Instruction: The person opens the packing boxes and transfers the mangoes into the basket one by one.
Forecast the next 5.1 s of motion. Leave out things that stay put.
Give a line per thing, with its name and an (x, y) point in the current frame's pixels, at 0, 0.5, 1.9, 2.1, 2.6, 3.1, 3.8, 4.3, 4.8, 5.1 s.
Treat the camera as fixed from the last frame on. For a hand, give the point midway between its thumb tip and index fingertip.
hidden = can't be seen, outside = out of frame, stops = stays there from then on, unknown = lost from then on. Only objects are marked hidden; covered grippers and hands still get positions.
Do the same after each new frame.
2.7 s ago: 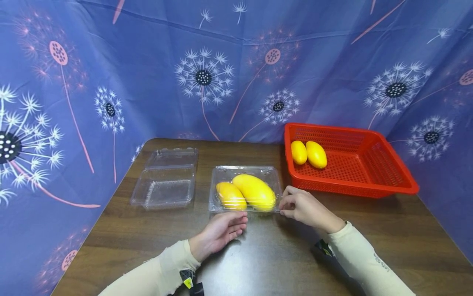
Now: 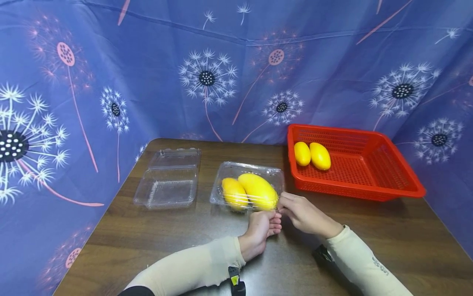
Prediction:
left hand: (285, 217) (283, 216) (280, 215) (280, 213) (281, 213) (281, 213) (268, 210) (262, 208) (253, 204) (246, 202)

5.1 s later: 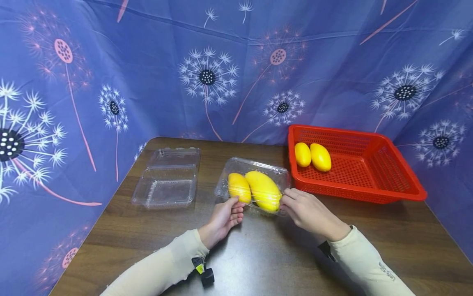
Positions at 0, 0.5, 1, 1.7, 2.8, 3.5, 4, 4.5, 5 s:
left hand: (246, 203) (237, 202) (237, 203) stops
right hand: (286, 209) (287, 210) (285, 213) (270, 209) (246, 202) (241, 199) (238, 202) (243, 183) (249, 186)

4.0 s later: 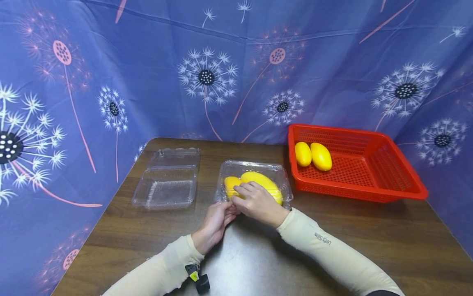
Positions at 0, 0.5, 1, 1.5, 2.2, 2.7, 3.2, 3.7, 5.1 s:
left hand: (238, 206) (238, 208) (239, 207) (238, 209) (231, 209) (223, 201) stops
right hand: (238, 202) (243, 184) (249, 186) (259, 185) (260, 188) (260, 184) (265, 167) (263, 143) (265, 129)

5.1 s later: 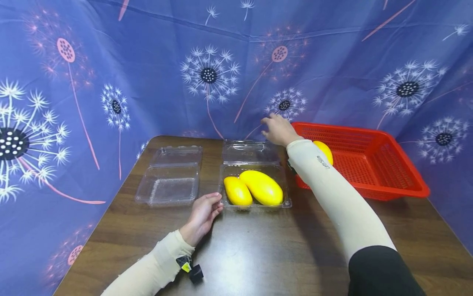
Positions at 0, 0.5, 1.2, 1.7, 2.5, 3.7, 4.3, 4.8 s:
right hand: (267, 127) (268, 139) (274, 150) (279, 159) (285, 174) (286, 192) (270, 186) (265, 186)

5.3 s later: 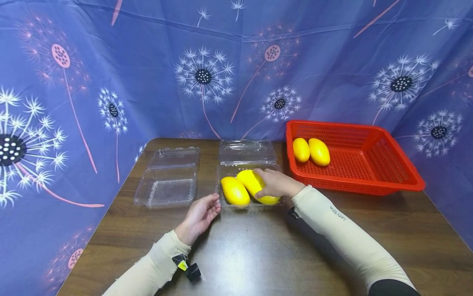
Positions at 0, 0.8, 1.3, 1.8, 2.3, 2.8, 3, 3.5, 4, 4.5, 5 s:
large yellow mango: (259, 187) (258, 187) (258, 184) (259, 179) (267, 165) (282, 151) (287, 147) (305, 139) (323, 138) (334, 143) (337, 148)
right hand: (258, 184) (256, 185) (257, 182) (258, 176) (267, 162) (282, 146) (288, 142) (305, 132) (324, 133) (337, 139) unknown

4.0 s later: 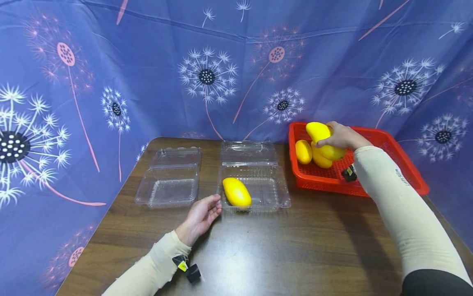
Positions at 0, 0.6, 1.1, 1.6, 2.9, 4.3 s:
large yellow mango: (326, 141) (338, 145) (340, 150) (342, 155) (342, 161) (342, 162)
right hand: (327, 135) (340, 141) unknown

